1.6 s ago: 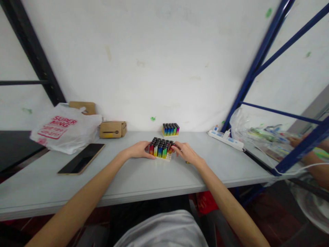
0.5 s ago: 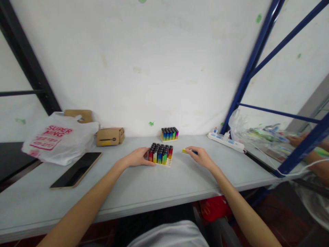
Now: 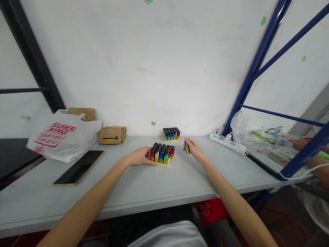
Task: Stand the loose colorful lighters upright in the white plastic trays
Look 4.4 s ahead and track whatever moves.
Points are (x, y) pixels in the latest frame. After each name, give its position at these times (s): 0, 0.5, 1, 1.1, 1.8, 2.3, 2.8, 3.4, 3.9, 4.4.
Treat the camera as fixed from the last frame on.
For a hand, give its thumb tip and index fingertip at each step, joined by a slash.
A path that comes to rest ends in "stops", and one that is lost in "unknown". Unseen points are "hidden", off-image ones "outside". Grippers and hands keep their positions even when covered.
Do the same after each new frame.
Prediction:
white tray of multicolored lighters: (162, 155) (162, 155) (162, 155) (162, 155) (162, 155) (162, 154) (174, 140) (171, 139) (168, 141) (163, 152)
white tray of mostly blue lighters: (172, 134) (172, 134) (172, 134) (172, 134) (172, 134) (172, 134) (172, 134) (172, 134) (169, 131) (164, 139)
blue and yellow lighter: (188, 148) (183, 150) (184, 149) (183, 149) (174, 155) (172, 154) (181, 140) (179, 139) (176, 141) (172, 151)
left hand: (157, 165)/(152, 156) (157, 164)/(153, 155) (157, 165)/(154, 155) (156, 164)/(154, 155) (156, 164)/(154, 155) (159, 163)/(154, 155) (174, 149)/(165, 145) (170, 147)/(165, 146) (166, 150)/(162, 148) (160, 161)/(157, 156)
right hand: (185, 137)/(185, 144) (177, 147)/(182, 155) (179, 147)/(180, 152) (179, 148)/(180, 153) (172, 154)/(176, 157) (171, 156)/(175, 159) unknown

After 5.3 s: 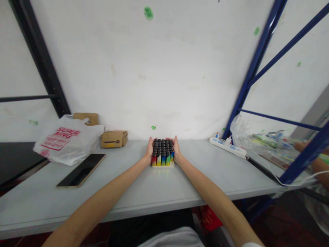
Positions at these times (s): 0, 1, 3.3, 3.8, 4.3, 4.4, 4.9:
smartphone in tan case: (83, 169) (83, 169) (63, 174) (70, 177) (78, 181) (80, 181) (115, 188)
left hand: (151, 137)/(159, 138) (142, 143)/(145, 147) (75, 184)/(73, 165) unknown
right hand: (177, 136)/(165, 138) (180, 143)/(178, 145) (177, 150)/(176, 151) (176, 150)/(176, 151) (176, 150)/(176, 152) (176, 150)/(176, 151) (185, 135)/(183, 136)

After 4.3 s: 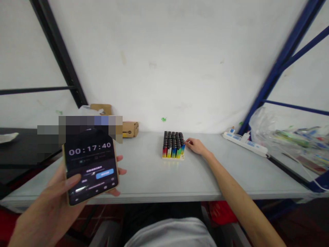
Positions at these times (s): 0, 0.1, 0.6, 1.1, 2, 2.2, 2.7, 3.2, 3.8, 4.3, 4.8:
smartphone in tan case: (92, 165) (93, 166) (125, 176) (166, 189) (169, 194) stops
right hand: (186, 143)/(186, 144) (186, 143)/(186, 144) (197, 127)/(194, 128) (180, 168)/(173, 149) (182, 178)/(177, 159) (182, 174)/(177, 159) (178, 184)/(177, 158) (181, 183)/(177, 157) (174, 206)/(182, 152) (181, 188)/(181, 152) (180, 189)/(181, 152)

